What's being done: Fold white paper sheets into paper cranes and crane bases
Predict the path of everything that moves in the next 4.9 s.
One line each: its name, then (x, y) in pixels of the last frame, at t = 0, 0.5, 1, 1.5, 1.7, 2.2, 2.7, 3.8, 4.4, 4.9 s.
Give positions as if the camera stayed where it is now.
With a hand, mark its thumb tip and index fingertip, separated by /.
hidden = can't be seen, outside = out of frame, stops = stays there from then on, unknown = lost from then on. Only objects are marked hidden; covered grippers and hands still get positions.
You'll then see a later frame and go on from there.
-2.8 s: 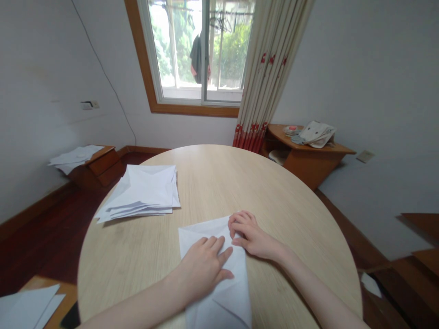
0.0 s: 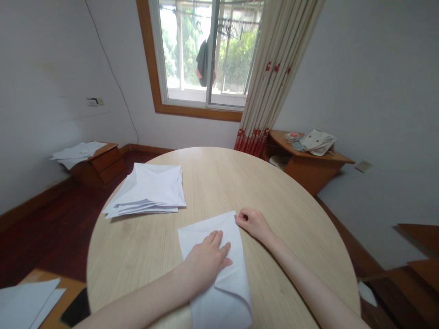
white paper sheet: (215, 270) (215, 269) (214, 268) (208, 262) (208, 261) (207, 259) (210, 250) (211, 245) (215, 233) (221, 221)
left hand: (229, 261)/(230, 246) (228, 261)/(230, 246) (229, 256)/(230, 249) (225, 242)/(223, 245) (225, 241)/(222, 246) (217, 234)/(220, 235) (225, 247)/(219, 233) (224, 244)/(223, 238) (245, 271)/(234, 258) (231, 257)/(229, 247)
right hand: (237, 216)/(243, 224) (237, 209)/(241, 215) (238, 211)/(238, 217) (236, 223)/(237, 224) (233, 236)/(234, 225) (233, 238)/(225, 223) (240, 232)/(231, 235) (244, 245)/(234, 247) (247, 242)/(228, 230) (255, 239)/(236, 229)

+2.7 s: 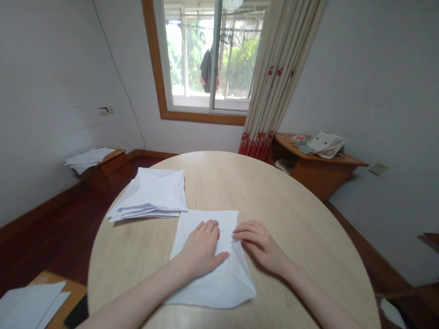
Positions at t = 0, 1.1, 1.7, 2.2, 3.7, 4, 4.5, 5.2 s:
white paper sheet: (211, 257) (212, 252) (217, 239) (223, 227) (236, 222) (240, 223) (237, 224) (234, 236)
left hand: (227, 254)/(221, 239) (226, 250)/(225, 245) (247, 281)/(236, 266) (233, 265)/(231, 254) (227, 244)/(229, 247) (227, 243)/(226, 246) (229, 249)/(229, 256) (235, 268)/(243, 255)
right hand: (243, 239)/(232, 242) (247, 252)/(237, 254) (250, 250)/(230, 237) (258, 247)/(239, 235) (258, 230)/(261, 238) (263, 221)/(264, 228) (251, 227)/(245, 218) (246, 237)/(243, 241)

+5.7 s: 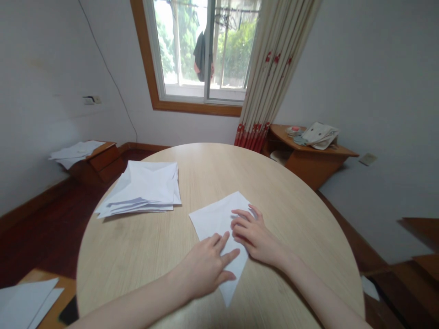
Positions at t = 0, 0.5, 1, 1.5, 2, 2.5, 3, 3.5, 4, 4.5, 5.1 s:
white paper sheet: (225, 238) (225, 239) (225, 238) (222, 236) (217, 225) stops
left hand: (235, 279)/(239, 250) (234, 279)/(234, 251) (234, 278)/(235, 249) (232, 270)/(233, 248) (225, 252)/(225, 237) (222, 252)/(226, 236) (220, 250)/(226, 236) stops
right hand: (237, 234)/(234, 240) (238, 235)/(234, 241) (236, 235)/(234, 239) (235, 232)/(225, 228) (238, 229)/(244, 236) (238, 234)/(245, 245) (238, 245)/(245, 257) (238, 262)/(244, 273) (239, 282)/(242, 291) (237, 265)/(249, 275) (233, 239)/(235, 243)

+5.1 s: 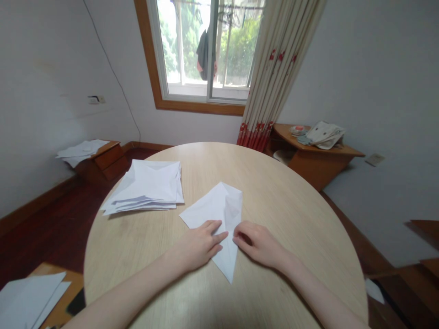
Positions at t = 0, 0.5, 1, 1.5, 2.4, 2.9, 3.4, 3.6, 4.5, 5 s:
white paper sheet: (219, 223) (219, 224) (224, 224) (224, 223) (221, 221) (220, 218) (219, 215) (217, 217) (209, 232) (207, 235)
left hand: (221, 245)/(228, 234) (220, 243)/(225, 230) (222, 244)/(224, 231) (230, 272)/(228, 231) (230, 265)/(224, 241) (211, 247)/(225, 242) (210, 235)/(205, 245) (211, 235)/(203, 243) (217, 234)/(224, 239) (207, 242)/(225, 240)
right hand: (235, 237)/(237, 242) (232, 236)/(224, 232) (244, 221)/(248, 233) (240, 233)/(242, 232) (235, 238)/(236, 245) (229, 263)/(235, 252) (242, 245)/(240, 249) (245, 243)/(244, 247) (237, 233)/(235, 241) (236, 238)/(236, 244)

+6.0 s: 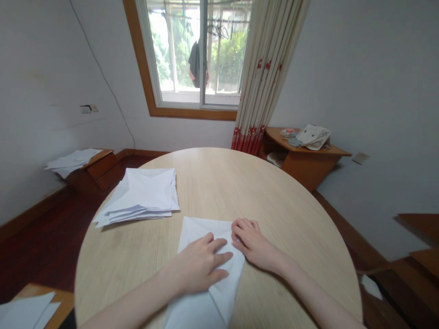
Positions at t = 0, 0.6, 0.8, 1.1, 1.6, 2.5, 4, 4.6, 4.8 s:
right hand: (235, 240)/(235, 244) (235, 239)/(236, 244) (235, 240)/(235, 244) (244, 223)/(241, 222) (236, 226)/(242, 227) (241, 225)/(243, 231) (243, 238)/(250, 248) (242, 217)/(244, 227) (243, 217)/(244, 226)

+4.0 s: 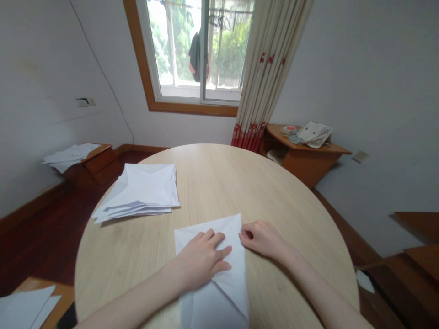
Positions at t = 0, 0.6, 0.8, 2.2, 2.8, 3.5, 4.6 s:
white paper sheet: (213, 271) (212, 270) (213, 270) (211, 248) (215, 244) (214, 234) (222, 214)
left hand: (230, 267)/(232, 251) (230, 267)/(231, 251) (230, 267)/(231, 251) (222, 246)/(221, 224) (224, 253)/(223, 223) (219, 239)/(221, 224) (229, 252)/(225, 231)
right hand: (243, 234)/(250, 244) (242, 214)/(244, 224) (243, 214)/(244, 222) (238, 226)/(228, 228) (246, 232)/(241, 242) (247, 233)/(232, 230) (234, 236)/(227, 226)

